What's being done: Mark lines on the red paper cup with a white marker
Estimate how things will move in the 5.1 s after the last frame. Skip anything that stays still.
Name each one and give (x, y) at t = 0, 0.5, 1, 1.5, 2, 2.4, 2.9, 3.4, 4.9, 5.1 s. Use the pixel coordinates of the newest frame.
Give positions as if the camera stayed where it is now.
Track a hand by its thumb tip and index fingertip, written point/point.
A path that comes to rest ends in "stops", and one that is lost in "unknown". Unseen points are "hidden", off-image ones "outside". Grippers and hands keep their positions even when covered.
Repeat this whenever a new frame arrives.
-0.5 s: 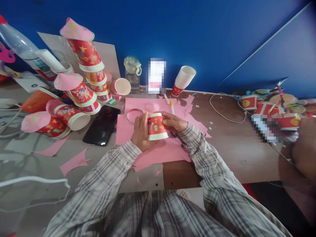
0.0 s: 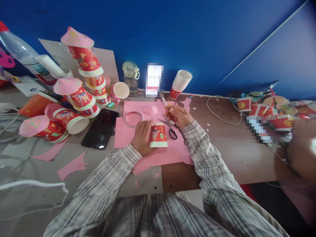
white marker with yellow end: (164, 101) (164, 101) (158, 99) (182, 116) (164, 142) (167, 132) (169, 132) (173, 134) (180, 134) (179, 135)
left hand: (160, 143)/(152, 120) (158, 143)/(151, 121) (159, 144)/(152, 121) (157, 141)/(150, 120) (158, 138)/(148, 119) (161, 142)/(147, 117) (159, 138)/(144, 116) (161, 144)/(148, 119) stops
right hand: (171, 111)/(166, 109) (163, 95)/(164, 95) (162, 97)/(162, 96) (191, 112)/(186, 103) (159, 148)/(158, 139) (166, 135)/(164, 128) (164, 136)/(166, 127) (167, 139)/(167, 133) (178, 136)/(168, 133) (174, 137)/(167, 134)

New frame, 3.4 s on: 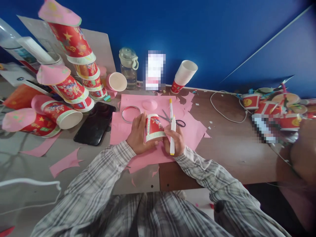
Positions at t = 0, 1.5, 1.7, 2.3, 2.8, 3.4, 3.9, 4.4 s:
white marker with yellow end: (173, 135) (181, 135) (180, 136) (179, 136) (180, 136) (181, 135) (180, 135) (175, 134)
left hand: (159, 142)/(146, 114) (159, 134)/(145, 114) stops
right hand: (166, 136)/(166, 130) (177, 134)/(167, 130) (173, 135)/(166, 131) (172, 134)/(166, 131) (173, 134)/(166, 131) (174, 133)/(167, 132) (175, 132)/(166, 132) (172, 133)/(164, 131)

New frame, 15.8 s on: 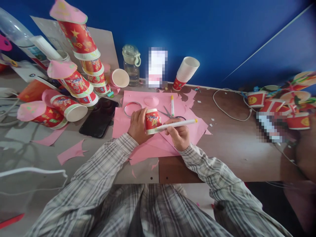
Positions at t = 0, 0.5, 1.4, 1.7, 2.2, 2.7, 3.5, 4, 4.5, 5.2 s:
right hand: (170, 127)/(166, 124) (166, 128)/(163, 125) (164, 128)/(162, 126) (165, 130)/(162, 129) (164, 128)/(163, 126) (164, 128)/(162, 127) (165, 129)/(163, 128) (164, 128)/(162, 127) (168, 124)/(166, 125) (168, 124)/(165, 126)

